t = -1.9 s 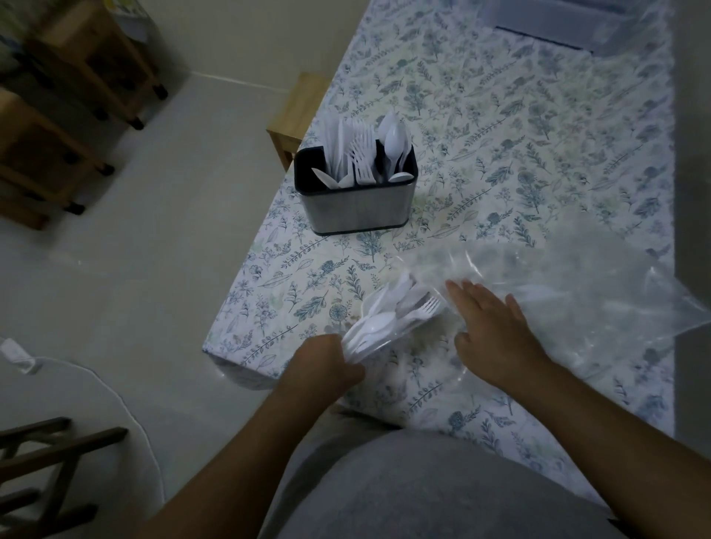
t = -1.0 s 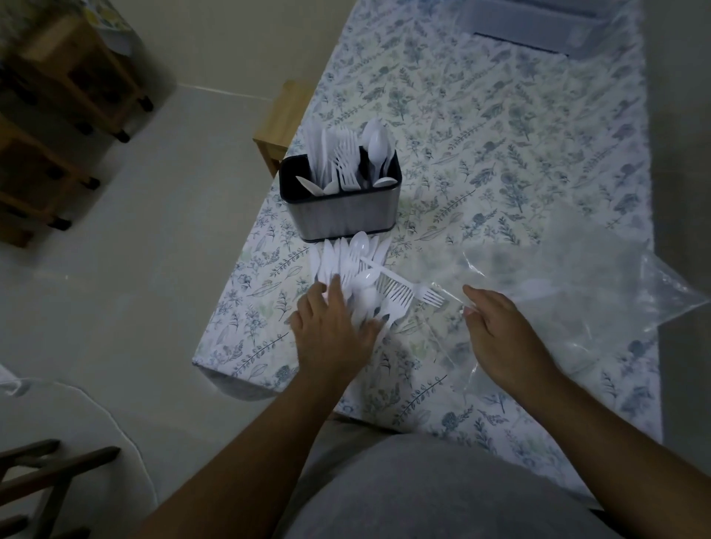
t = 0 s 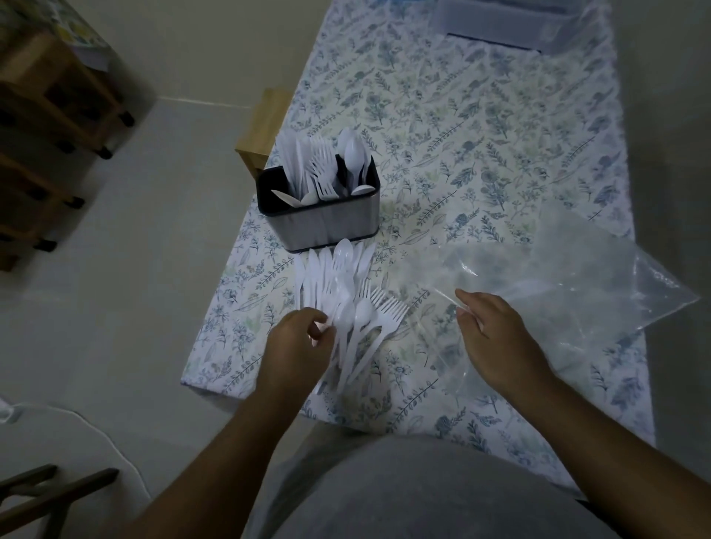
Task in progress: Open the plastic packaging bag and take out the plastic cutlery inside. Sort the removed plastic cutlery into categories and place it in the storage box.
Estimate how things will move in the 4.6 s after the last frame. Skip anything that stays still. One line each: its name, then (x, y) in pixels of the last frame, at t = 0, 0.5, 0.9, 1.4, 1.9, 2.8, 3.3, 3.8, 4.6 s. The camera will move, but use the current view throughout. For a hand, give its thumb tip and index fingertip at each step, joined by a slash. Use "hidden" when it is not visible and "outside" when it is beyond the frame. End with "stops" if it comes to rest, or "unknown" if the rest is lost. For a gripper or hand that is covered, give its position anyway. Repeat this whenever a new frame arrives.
clear plastic bag: (544, 289) (517, 316) (528, 308) (506, 309) (522, 296) (536, 288) (537, 281) stops
bundle of mixed white plastic cutlery: (339, 306) (335, 306) (335, 306) (335, 306) (335, 306) (335, 306) (335, 306) (333, 306) (317, 306)
bunch of white plastic knives: hidden hidden hidden hidden hidden hidden hidden (399, 304) (392, 317)
left hand: (334, 324)/(327, 313) (386, 320)/(385, 303) (393, 321)/(406, 343) (393, 331)/(413, 331) (438, 337)/(427, 315) (386, 373)/(385, 379) (365, 394)/(366, 405) (305, 298)/(295, 311) (308, 312)/(283, 313)
right hand: (460, 311)/(456, 291) (501, 319)/(500, 283) (524, 292)/(505, 283) (482, 307)/(487, 295) (472, 342)/(480, 352) (475, 348)/(488, 359) (407, 350)/(418, 351) (390, 322)/(375, 320) (378, 332)/(368, 334)

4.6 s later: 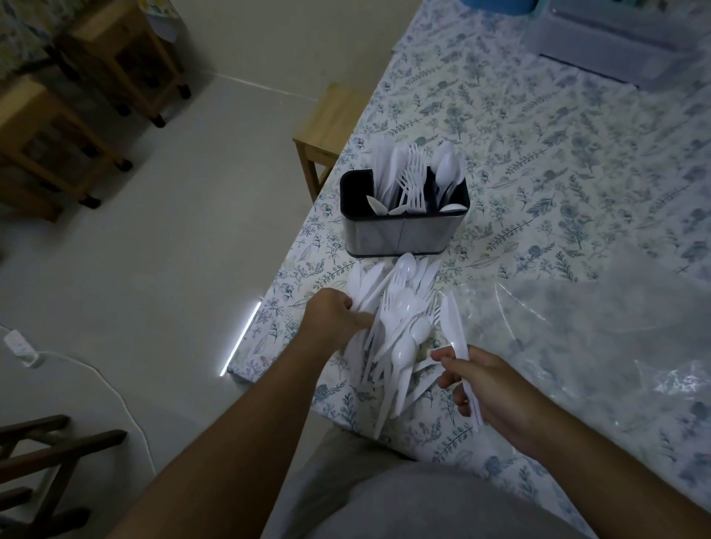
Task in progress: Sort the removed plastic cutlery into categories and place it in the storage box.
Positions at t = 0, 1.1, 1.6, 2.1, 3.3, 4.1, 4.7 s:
bundle of mixed white plastic cutlery: (394, 322) (472, 345) (472, 345) (472, 345) (393, 329) (379, 318) (379, 318)
bunch of white plastic knives: (460, 345) (506, 315) (497, 343) (486, 340) (503, 353) (495, 332) (502, 336)
left hand: (366, 321)/(346, 320) (430, 315)/(465, 318) (368, 325)/(363, 333) (454, 344)/(459, 341) (415, 309)/(405, 304) (469, 342)/(468, 342) (434, 345)/(430, 351)
right hand: (443, 358)/(431, 357) (474, 296)/(466, 304) (461, 338)/(461, 352) (453, 330)/(438, 338) (467, 349)/(468, 356) (466, 321)/(455, 319) (477, 327)/(466, 335)

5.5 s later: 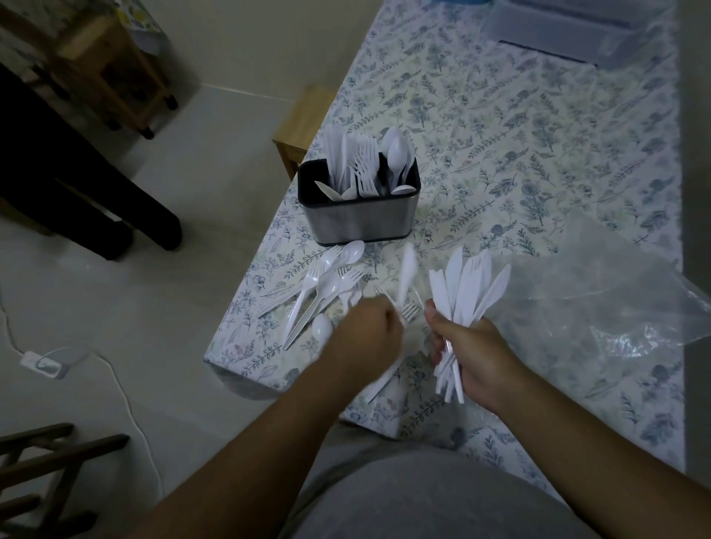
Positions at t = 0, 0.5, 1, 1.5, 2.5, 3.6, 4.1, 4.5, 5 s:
bundle of mixed white plastic cutlery: (336, 298) (349, 316) (350, 322) (352, 307) (352, 307) (352, 307) (352, 307) (352, 307) (371, 322)
bunch of white plastic knives: (461, 313) (449, 316) (454, 322) (448, 319) (444, 313) (443, 313) (460, 264) (447, 266) (500, 302)
left hand: (396, 312)/(396, 328) (356, 315)/(324, 280) (320, 295)/(310, 270) (296, 295)/(294, 298) (382, 319)/(379, 317) (405, 321)/(423, 306) (375, 302)/(409, 301) (391, 300)/(428, 289) (470, 364)/(466, 326)
right hand: (424, 312)/(421, 312) (415, 312)/(413, 324) (417, 321)/(420, 328) (411, 318)/(415, 327) (408, 324)/(406, 330) (414, 308)/(403, 306) (408, 279)/(416, 267) (405, 289)/(411, 288) (469, 308)/(471, 318)

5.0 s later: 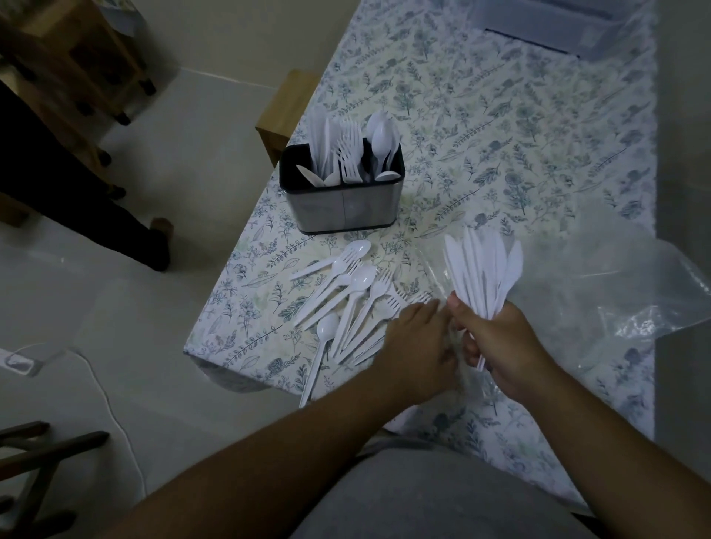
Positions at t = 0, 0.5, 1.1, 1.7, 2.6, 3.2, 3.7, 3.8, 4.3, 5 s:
bundle of mixed white plastic cutlery: (353, 309) (355, 290) (370, 301) (373, 298) (376, 290) stops
bunch of white plastic knives: (482, 289) (458, 297) (448, 304) (431, 301) (341, 204) (274, 76) (287, 142) (285, 148) (290, 154) (290, 154)
left hand: (453, 350)/(450, 313) (409, 334)/(401, 294) (359, 330)/(353, 292) (371, 294)/(367, 269) (347, 221)/(356, 230) (280, 96)/(288, 93) (291, 164)/(288, 151) (286, 166)/(277, 145) (315, 272)/(310, 267) (385, 307)/(387, 311)
right hand: (452, 295)/(454, 305) (477, 286)/(449, 297) (425, 319)/(424, 319) (404, 322)/(413, 308) (351, 219)/(328, 223) (276, 93)/(271, 88) (283, 151)/(300, 149) (289, 150)/(312, 141) (378, 242)/(367, 237) (430, 307)/(419, 291)

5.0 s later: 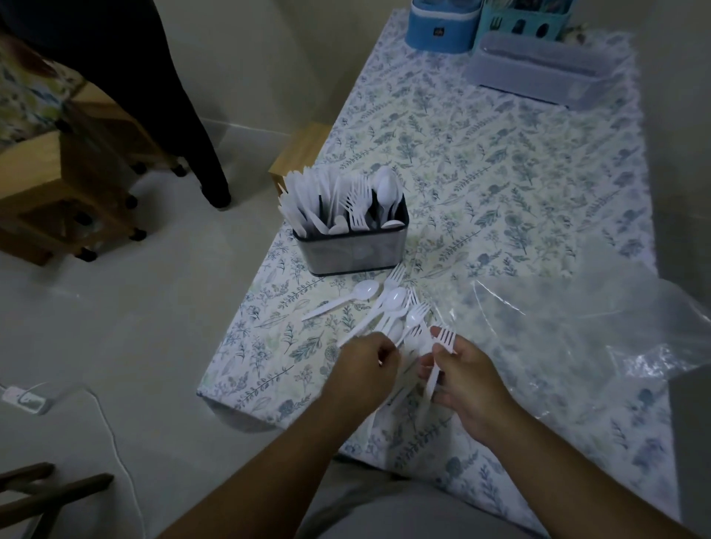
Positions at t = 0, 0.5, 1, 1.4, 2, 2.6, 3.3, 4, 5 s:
bunch of white plastic forks: (437, 365) (438, 365) (434, 370) (435, 361) (429, 347) (433, 353) (429, 348) (437, 365) (444, 369)
left hand: (393, 348)/(395, 352) (386, 342)/(387, 327) (412, 357)/(419, 354) (386, 346)/(385, 341) (411, 369)/(433, 339) (417, 370)/(427, 338) (422, 359)/(437, 335) (407, 347)/(399, 345) (420, 322)/(411, 330)
right hand: (437, 348)/(426, 332) (433, 357)/(437, 344) (428, 361)/(427, 362) (429, 357)/(425, 360) (431, 343)/(420, 346) (431, 346)/(423, 361) (431, 343)/(419, 353) (436, 358)/(432, 364) (439, 362)/(436, 372)

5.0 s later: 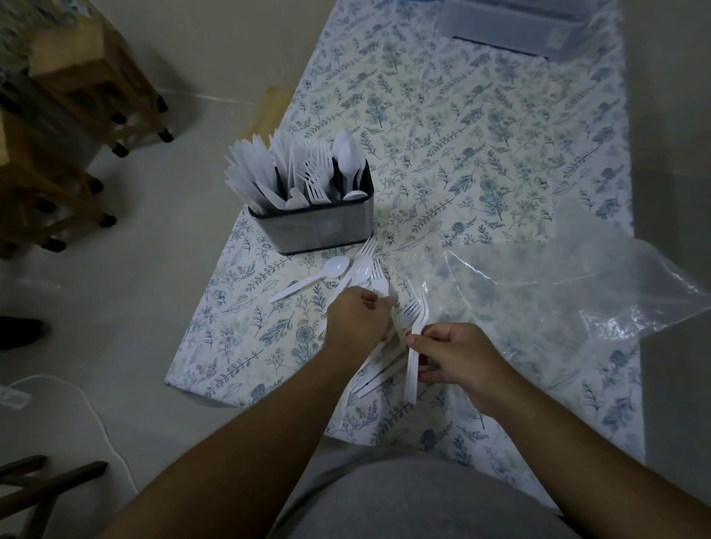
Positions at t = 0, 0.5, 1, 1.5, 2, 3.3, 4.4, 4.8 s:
bundle of mixed white plastic cutlery: (351, 284) (351, 284) (351, 284) (351, 284) (351, 284) (359, 301) (366, 309) (366, 309)
bunch of white plastic forks: (414, 345) (425, 328) (419, 340) (417, 336) (398, 328) (404, 315) (409, 334) (409, 330)
left hand: (390, 297)/(382, 307) (396, 315)/(394, 307) (382, 330)/(382, 323) (383, 314)/(382, 307) (373, 311)/(383, 297) (381, 324)/(395, 304) (332, 287)/(334, 276) (382, 355)/(386, 318)
right hand: (409, 338)/(407, 348) (416, 318)/(410, 329) (413, 335)/(409, 344) (408, 326)/(405, 340) (392, 325)/(385, 331) (401, 311)/(390, 315) (401, 332)/(404, 344) (401, 328)/(401, 337)

